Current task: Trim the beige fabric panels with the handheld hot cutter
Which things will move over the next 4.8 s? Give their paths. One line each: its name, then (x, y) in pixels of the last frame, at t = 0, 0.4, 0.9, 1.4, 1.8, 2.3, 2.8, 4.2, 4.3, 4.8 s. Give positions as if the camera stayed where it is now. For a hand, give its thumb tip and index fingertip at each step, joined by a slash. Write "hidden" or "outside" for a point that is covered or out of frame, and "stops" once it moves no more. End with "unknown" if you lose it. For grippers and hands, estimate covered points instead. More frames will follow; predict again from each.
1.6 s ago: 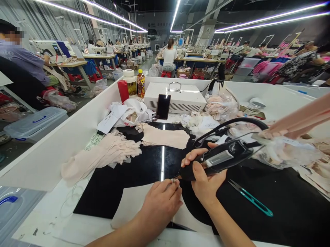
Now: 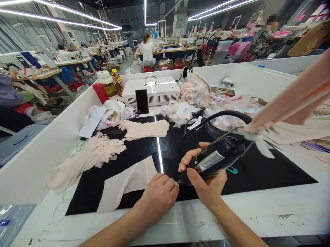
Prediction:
black handheld hot cutter: (214, 158) (215, 160) (220, 159) (216, 158) (215, 157) (221, 165) stops
left hand: (176, 184)/(173, 194) (173, 182)/(172, 189) (175, 185)/(175, 190) (176, 186)/(176, 190) (177, 186)/(176, 190) (176, 185)/(176, 188) (175, 187)/(175, 189) (164, 186)/(167, 186) stops
right hand: (185, 165)/(200, 148) (187, 165)/(203, 148) (189, 164)/(206, 147) (188, 164)/(204, 146) (187, 162)/(202, 147) (191, 168)/(205, 151) stops

